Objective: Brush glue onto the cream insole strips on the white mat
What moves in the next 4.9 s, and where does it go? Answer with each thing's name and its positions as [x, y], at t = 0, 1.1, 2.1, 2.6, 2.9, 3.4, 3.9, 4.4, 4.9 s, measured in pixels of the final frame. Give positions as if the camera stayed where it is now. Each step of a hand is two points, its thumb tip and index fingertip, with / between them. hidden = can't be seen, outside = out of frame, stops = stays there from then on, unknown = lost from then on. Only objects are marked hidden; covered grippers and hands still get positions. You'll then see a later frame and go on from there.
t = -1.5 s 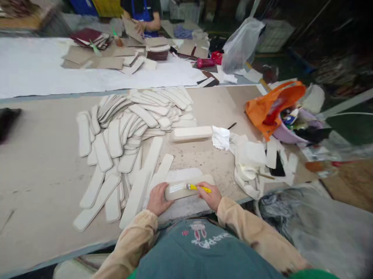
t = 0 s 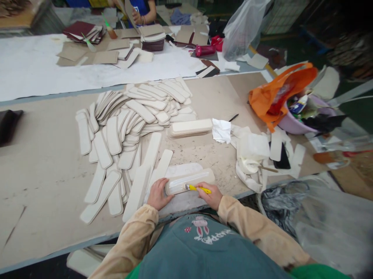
yellow-handled glue brush: [198, 189] [219, 181] [220, 182] [228, 183] [224, 187] [220, 181] [233, 169] [231, 181] [217, 169]
cream insole strip: [160, 170] [160, 170] [160, 170] [160, 170] [160, 170] [160, 170] [160, 170] [200, 198] [192, 185]
left hand: [172, 195]/[169, 181] [171, 194]/[169, 180] [172, 194]/[169, 181] [172, 194]/[168, 181] [172, 199]/[167, 181] [155, 189]/[151, 187] [148, 190]/[142, 183] [180, 207]/[175, 195] [172, 193]/[170, 197]
right hand: [198, 190]/[195, 188] [219, 181]/[215, 180] [219, 182]/[216, 181] [227, 183]/[223, 181] [224, 188]/[221, 185] [222, 186]/[219, 180] [231, 177]/[228, 172] [227, 190]/[229, 187] [212, 178]/[215, 175]

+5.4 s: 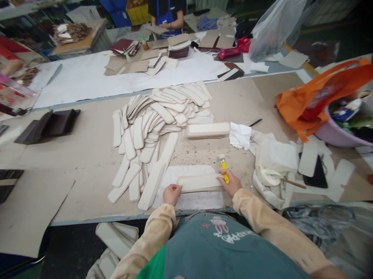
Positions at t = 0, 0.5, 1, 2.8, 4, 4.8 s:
yellow-handled glue brush: [224, 170] [223, 172] [216, 181] [274, 138] [300, 122] [290, 122]
beige rounded backing strip: [199, 178] [199, 178] [200, 181] [240, 192] [243, 185] [238, 173]
cream insole strip: [200, 184] [199, 184] [198, 183] [220, 176] [227, 172] [226, 166]
right hand: [220, 177]/[222, 175] [220, 180]/[218, 180] [216, 189]/[214, 188] [252, 157]/[270, 151] [276, 135]/[290, 132] [273, 133]/[284, 131]

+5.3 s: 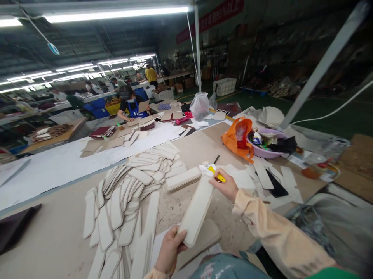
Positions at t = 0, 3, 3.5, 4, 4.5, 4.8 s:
yellow-handled glue brush: [216, 174] [194, 243] [196, 250] [185, 251] [201, 241] [219, 232]
beige rounded backing strip: [196, 211] outside hidden hidden hidden hidden
cream insole strip: [196, 211] outside hidden hidden hidden hidden
left hand: [186, 230]/[187, 231] outside [181, 278]/[171, 242] [178, 272]/[171, 245] [177, 269]/[171, 245] [176, 268]/[171, 245]
right hand: [210, 180]/[215, 179] [194, 246]/[194, 241] [197, 252]/[196, 248] [184, 253]/[183, 252] [200, 243]/[199, 242] [217, 233]/[217, 231]

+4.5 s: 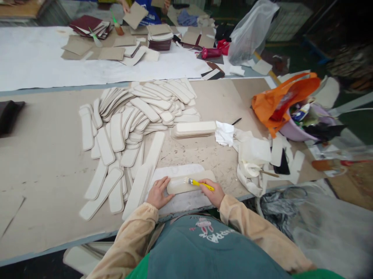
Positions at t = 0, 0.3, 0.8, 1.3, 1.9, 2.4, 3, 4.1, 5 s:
yellow-handled glue brush: [201, 184] [220, 183] [199, 186] [210, 188] [191, 193] [191, 195] [213, 193] [195, 196] [188, 192]
right hand: [201, 186]/[199, 184] [220, 183]/[217, 182] [201, 188]/[198, 186] [210, 192]/[208, 188] [190, 194]/[187, 193] [193, 196]/[188, 194] [211, 194]/[208, 190] [195, 199]/[190, 194] [187, 194]/[182, 191]

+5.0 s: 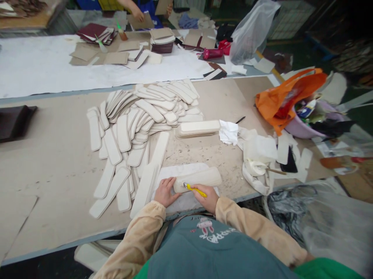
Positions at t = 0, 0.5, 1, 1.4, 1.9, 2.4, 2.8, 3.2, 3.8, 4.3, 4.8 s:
yellow-handled glue brush: [195, 190] [210, 184] [214, 193] [219, 190] [242, 171] [239, 172] [228, 168] [231, 175] [229, 173] [225, 174] [227, 170]
cream insole strip: [143, 191] [143, 191] [143, 191] [143, 191] [143, 191] [147, 182] [175, 182] [209, 184] [202, 178] stops
left hand: [180, 194]/[176, 179] [179, 192]/[177, 178] [179, 193]/[176, 179] [181, 198]/[176, 178] [151, 189]/[145, 185] [146, 191]/[137, 188] [171, 191]/[167, 196] [195, 200]/[193, 200] [179, 188]/[172, 186] [178, 186]/[172, 183] [178, 184]/[172, 183]
right hand: [193, 192]/[189, 189] [210, 186]/[206, 182] [219, 194]/[214, 189] [222, 193]/[216, 188] [241, 177]/[238, 170] [239, 178]/[236, 171] [226, 178]/[225, 175] [224, 184]/[231, 186] [223, 180]/[228, 181] [221, 180]/[224, 181] [222, 178]/[224, 178]

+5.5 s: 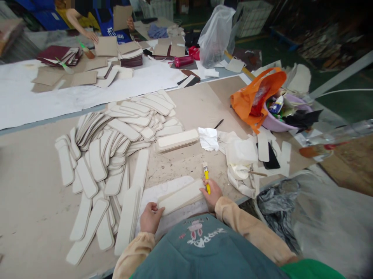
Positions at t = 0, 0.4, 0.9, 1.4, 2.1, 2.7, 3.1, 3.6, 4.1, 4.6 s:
yellow-handled glue brush: [207, 179] [208, 178] [225, 144] [221, 131] [214, 136] [214, 130] [217, 130] [212, 128] [211, 131] [217, 132]
beige rounded backing strip: [180, 194] [181, 197] [190, 190] [190, 195] [193, 198] [195, 182] [197, 175] [195, 175] [195, 176] [196, 169]
cream insole strip: [181, 197] [181, 197] [190, 191] [191, 197] [194, 199] [195, 183] [197, 176] [195, 175] [195, 176] [196, 169]
left hand: [162, 207]/[156, 207] [162, 210]/[157, 212] [174, 217]/[173, 212] [184, 216]/[189, 198] [194, 191]/[202, 192] [190, 197]/[200, 192] [191, 204]/[196, 195] [193, 204]/[194, 194] [193, 203]/[193, 192] [184, 193]/[184, 189]
right hand: [203, 189]/[205, 186] [204, 189]/[207, 187] [216, 154]/[226, 148] [210, 148]/[222, 137] [202, 152]/[214, 139] [204, 142]/[215, 133] [207, 139]/[217, 131] [203, 137]/[213, 131] [203, 138]/[212, 132] [209, 139]/[218, 135]

